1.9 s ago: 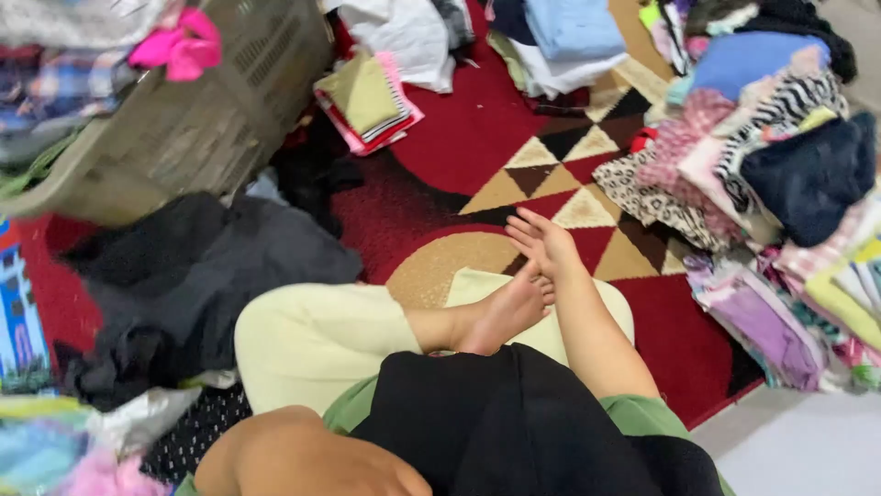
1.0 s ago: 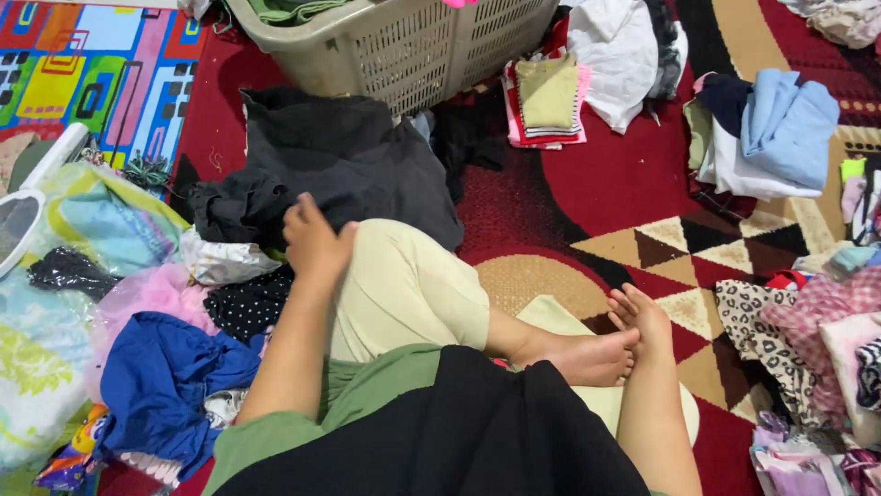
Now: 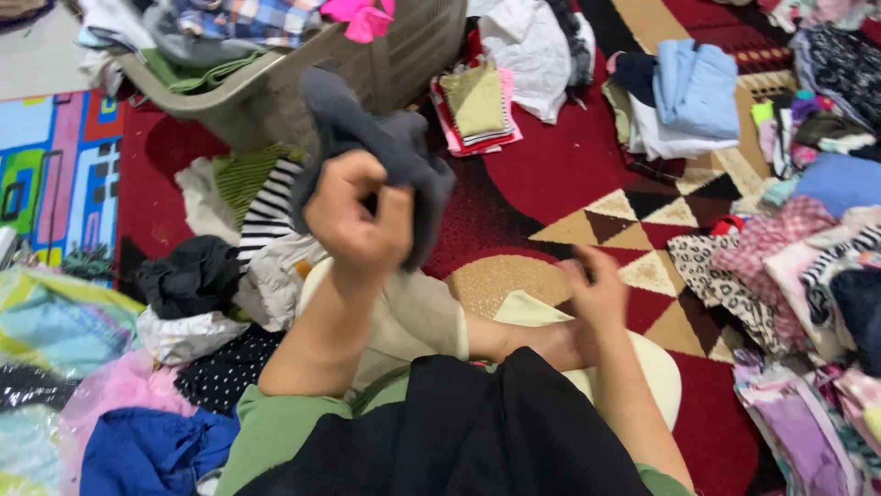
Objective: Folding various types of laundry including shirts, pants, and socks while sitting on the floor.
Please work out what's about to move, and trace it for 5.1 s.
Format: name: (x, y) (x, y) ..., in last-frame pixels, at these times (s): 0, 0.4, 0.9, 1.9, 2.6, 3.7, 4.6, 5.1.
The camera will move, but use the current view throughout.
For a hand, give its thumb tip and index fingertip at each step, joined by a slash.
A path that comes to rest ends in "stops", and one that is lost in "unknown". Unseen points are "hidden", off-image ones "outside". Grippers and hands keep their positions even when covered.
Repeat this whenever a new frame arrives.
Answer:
dark gray shorts: (379, 152) (551, 256) (532, 243) (518, 240) (549, 232) (570, 264) (593, 251) (595, 226)
left hand: (396, 172)/(388, 173) (535, 223)/(527, 197) (496, 275)/(506, 244) (476, 230)/(462, 213) (475, 180)/(490, 166) (456, 228)/(459, 213) (561, 253)/(581, 214) (539, 178)/(577, 166)
right hand: (563, 265)/(576, 246) (586, 255)/(583, 243) (528, 292)/(531, 260) (536, 269)/(533, 255) (623, 237)/(622, 230) (664, 303)/(663, 274) (608, 257)/(645, 216) (602, 228)/(633, 188)

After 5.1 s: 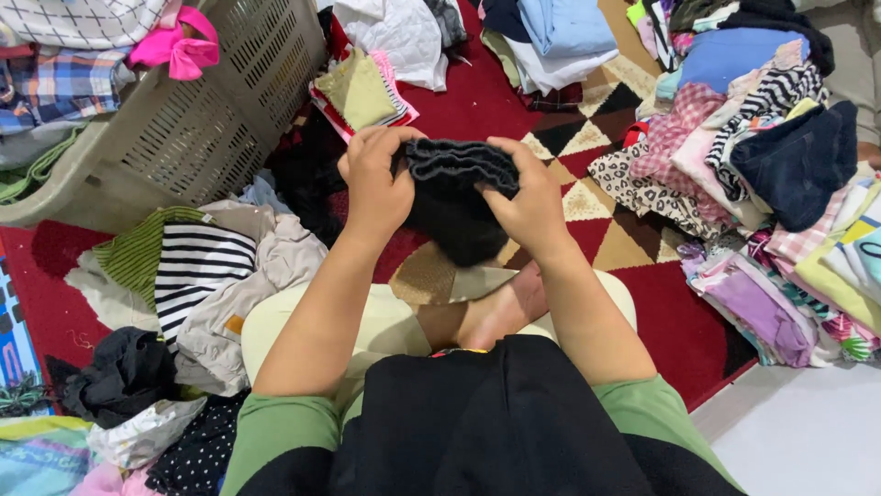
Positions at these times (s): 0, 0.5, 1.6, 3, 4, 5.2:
dark gray shorts: (458, 193) (457, 238) (461, 220) (482, 219) (455, 248) (439, 232)
left hand: (399, 161)/(427, 138) (411, 293)/(428, 282) (451, 268)/(433, 234) (442, 210)/(438, 221) (464, 263)/(463, 220) (402, 259)/(403, 236)
right hand: (477, 188)/(488, 140) (481, 286)/(473, 270) (432, 268)/(443, 223) (527, 225)/(526, 219) (468, 242)/(467, 235) (465, 213)/(449, 181)

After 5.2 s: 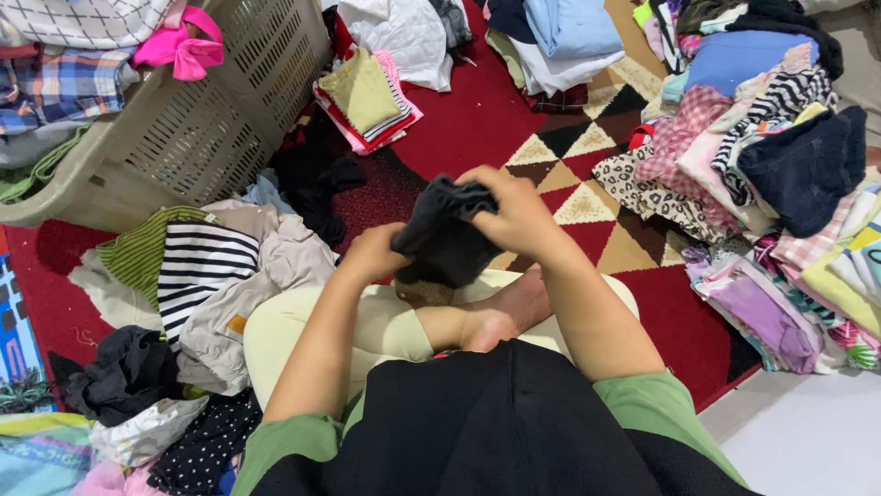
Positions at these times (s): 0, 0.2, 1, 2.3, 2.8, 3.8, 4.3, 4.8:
dark gray shorts: (446, 234) (452, 205) (474, 215) (442, 226) (444, 206) (584, 115) stops
left hand: (409, 261)/(410, 238) (380, 218)/(378, 201) (457, 282)/(458, 241) (456, 300)/(449, 284) (446, 302)/(429, 253) (460, 296)/(428, 244) (456, 296)/(428, 241) (399, 239)/(382, 220)
right hand: (474, 217)/(459, 185) (500, 177)/(509, 151) (530, 206)/(548, 204) (459, 283)/(441, 218) (454, 214)/(456, 207) (551, 160)/(586, 149) (500, 226)/(531, 196) (503, 251)/(519, 225)

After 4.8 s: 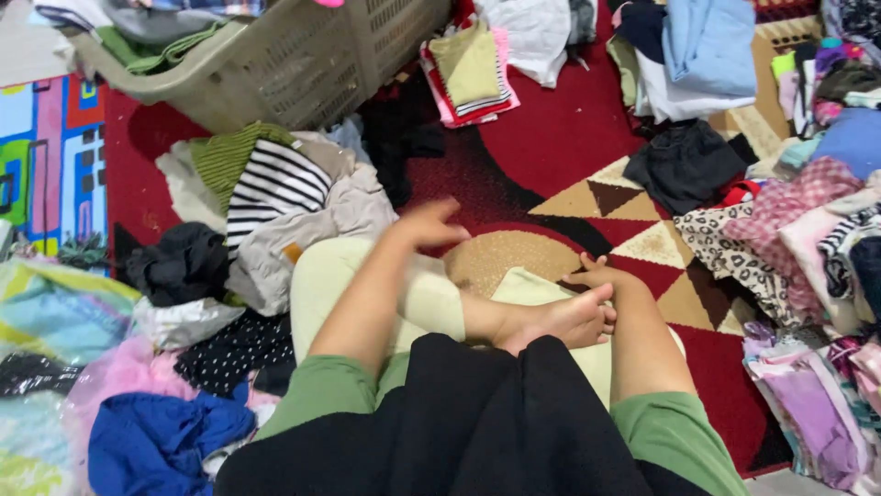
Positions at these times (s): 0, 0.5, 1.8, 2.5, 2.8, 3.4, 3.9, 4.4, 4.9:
light gray shorts with orange patch: (310, 231) (310, 231) (327, 224) (373, 219) (484, 230) (573, 247) (623, 153) (551, 199) (555, 191)
left hand: (468, 236)/(456, 211) (332, 186)/(312, 158) (277, 255)/(261, 256) (353, 186)/(346, 163) (433, 190)/(411, 186) (479, 210)/(478, 199) (512, 133)/(530, 112) (468, 211)/(443, 218) (477, 202)/(460, 198)
right hand: (562, 279)/(585, 258) (569, 277)/(592, 252) (565, 276)/(587, 254) (557, 254)/(573, 220) (522, 295)/(510, 255) (655, 246)/(658, 220) (707, 212)/(720, 192) (544, 287)/(548, 269) (537, 286)/(546, 273)

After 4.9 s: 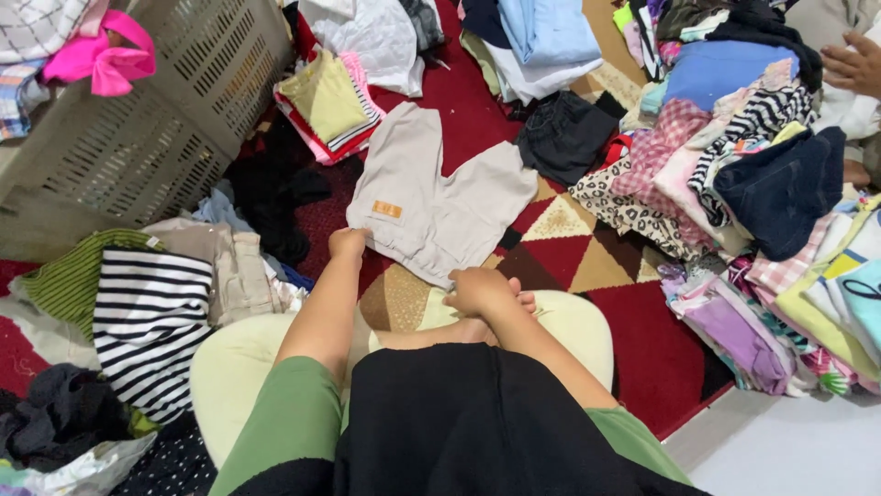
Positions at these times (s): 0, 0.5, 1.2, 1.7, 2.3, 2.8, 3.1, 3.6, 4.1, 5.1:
light gray shorts with orange patch: (434, 200) (486, 191) (486, 197) (480, 198) (477, 234) (458, 240) (446, 230) (481, 229) (460, 194) (447, 236)
left hand: (372, 229)/(356, 229) (476, 256)/(485, 249) (452, 279)/(459, 268) (440, 276)/(453, 263) (429, 277)/(456, 260) (415, 224)/(444, 197) (438, 217)/(450, 195) (477, 229)/(508, 200) (376, 199)/(400, 194) (385, 264)/(385, 247)
right hand: (445, 298)/(454, 279) (456, 296)/(466, 292) (459, 274)/(455, 270) (486, 243)/(490, 238) (482, 241)/(487, 235) (503, 219)/(470, 218) (465, 280)/(463, 221) (472, 258)/(483, 215) (521, 211)/(532, 222) (510, 241)/(503, 231)

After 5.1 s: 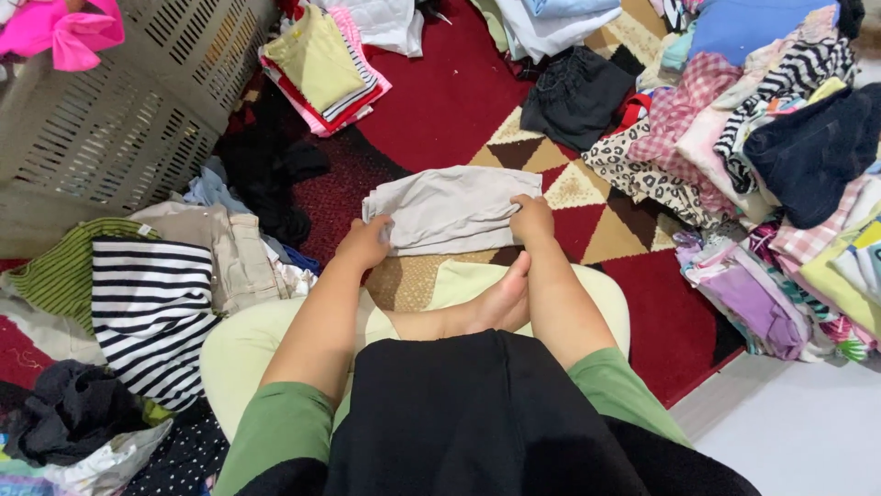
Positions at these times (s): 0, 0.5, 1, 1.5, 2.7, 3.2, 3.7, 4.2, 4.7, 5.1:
light gray shorts with orange patch: (452, 209) (453, 210) (455, 215) (431, 211) (459, 184) (703, 52) (612, 93) (612, 93) (613, 85) (628, 78)
left hand: (388, 242)/(388, 223) (386, 228)/(386, 230) (382, 233)/(374, 229) (374, 200)/(362, 222) (416, 245)/(363, 213) (416, 247)/(363, 211) (415, 245)/(364, 208) (415, 241)/(366, 202) (418, 246)/(367, 207) (419, 248)/(368, 209)
right hand: (518, 213)/(511, 202) (531, 209)/(558, 208) (516, 228)/(536, 226) (465, 202)/(472, 182) (478, 170)/(467, 173) (661, 62)/(662, 67) (537, 151)/(568, 134) (559, 158)/(574, 144) (652, 80)/(631, 111) (590, 29)/(596, 38)

